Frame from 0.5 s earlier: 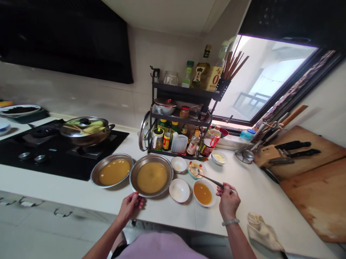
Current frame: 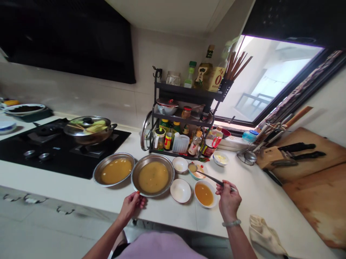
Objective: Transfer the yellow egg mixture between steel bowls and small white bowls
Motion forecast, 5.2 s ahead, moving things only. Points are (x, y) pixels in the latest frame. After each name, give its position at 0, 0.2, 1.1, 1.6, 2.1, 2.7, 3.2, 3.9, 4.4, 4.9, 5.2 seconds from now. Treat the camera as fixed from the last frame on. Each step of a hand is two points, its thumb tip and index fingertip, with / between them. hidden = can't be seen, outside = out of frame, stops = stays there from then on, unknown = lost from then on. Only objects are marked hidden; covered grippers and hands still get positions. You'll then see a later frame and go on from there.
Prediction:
long-handled metal spoon: (208, 176) (198, 175) (209, 178) (210, 179) (203, 174) (186, 171) (208, 180) (210, 178) (193, 175) (199, 171) (208, 178)
right hand: (224, 180)/(223, 181) (213, 177)/(212, 178) (218, 182)/(217, 182) (226, 183)/(225, 185) (219, 177)/(218, 179) (201, 185)/(197, 181) (219, 183)/(217, 183) (227, 182)/(226, 183) (207, 178)/(205, 178) (210, 183)/(206, 179) (219, 182)/(217, 182)

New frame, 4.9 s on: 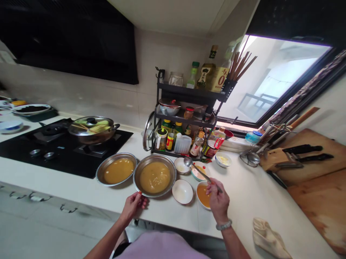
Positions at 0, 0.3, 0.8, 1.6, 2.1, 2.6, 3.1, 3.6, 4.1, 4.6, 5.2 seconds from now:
long-handled metal spoon: (201, 173) (211, 180) (212, 180) (187, 177) (209, 176) (211, 181) (211, 179) (188, 176) (211, 178) (212, 181) (202, 176)
right hand: (213, 184)/(209, 180) (222, 184)/(220, 184) (228, 184)/(227, 185) (201, 182)/(198, 180) (221, 183)/(219, 182) (225, 184)/(223, 185) (228, 183)/(227, 184) (201, 185)/(197, 182) (221, 184)/(219, 182) (228, 184)/(227, 187) (217, 179)/(215, 180)

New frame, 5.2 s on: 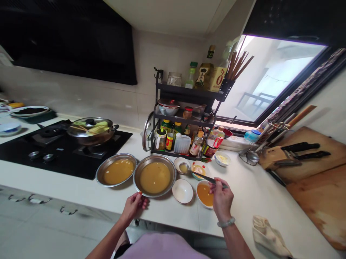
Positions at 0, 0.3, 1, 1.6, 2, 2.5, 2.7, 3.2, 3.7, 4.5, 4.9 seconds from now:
long-handled metal spoon: (201, 176) (185, 177) (209, 177) (213, 179) (214, 179) (203, 174) (191, 176) (207, 173) (211, 180) (207, 175) (185, 177)
right hand: (216, 178)/(215, 179) (198, 184)/(194, 182) (218, 182)/(215, 180) (229, 183)/(227, 183) (232, 183)/(230, 184) (219, 177)/(216, 178) (205, 178)/(202, 178) (220, 181)/(216, 179) (224, 182)/(223, 183) (222, 178)/(221, 179) (197, 182)/(194, 180)

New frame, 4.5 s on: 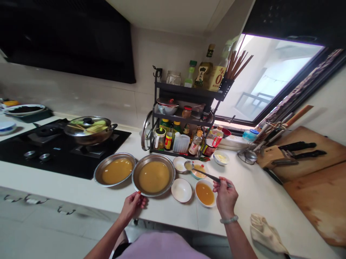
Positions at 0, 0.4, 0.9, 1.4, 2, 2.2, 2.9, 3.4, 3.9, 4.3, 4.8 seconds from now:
long-handled metal spoon: (205, 174) (184, 177) (210, 175) (210, 178) (211, 177) (203, 174) (189, 172) (210, 176) (212, 177) (211, 175) (184, 175)
right hand: (221, 177)/(220, 178) (196, 181)/(193, 179) (219, 180)/(216, 179) (225, 181)/(224, 182) (227, 179)/(225, 180) (218, 176)/(217, 177) (201, 183)/(198, 180) (220, 180)/(219, 180) (228, 181)/(227, 182) (226, 178)/(225, 178) (196, 178)/(193, 176)

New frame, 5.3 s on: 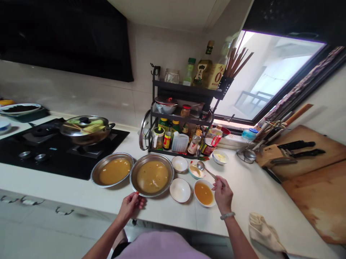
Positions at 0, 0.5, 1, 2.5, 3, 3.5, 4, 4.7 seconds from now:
long-handled metal spoon: (210, 173) (209, 177) (211, 175) (210, 175) (211, 179) (213, 177) (212, 174) (181, 172)
right hand: (217, 179)/(215, 177) (223, 179)/(222, 180) (228, 179)/(227, 180) (215, 181)/(213, 178) (224, 180)/(223, 181) (227, 179)/(226, 181) (228, 177)/(227, 178) (195, 177)/(192, 174)

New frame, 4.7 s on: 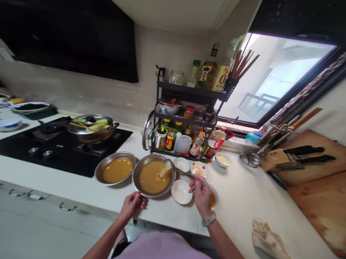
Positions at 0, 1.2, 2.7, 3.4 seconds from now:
long-handled metal spoon: (183, 173) (212, 182) (209, 173) (213, 181)
right hand: (197, 179)/(194, 176) (226, 184)/(225, 186) (218, 182)/(214, 178) (228, 183)/(226, 185)

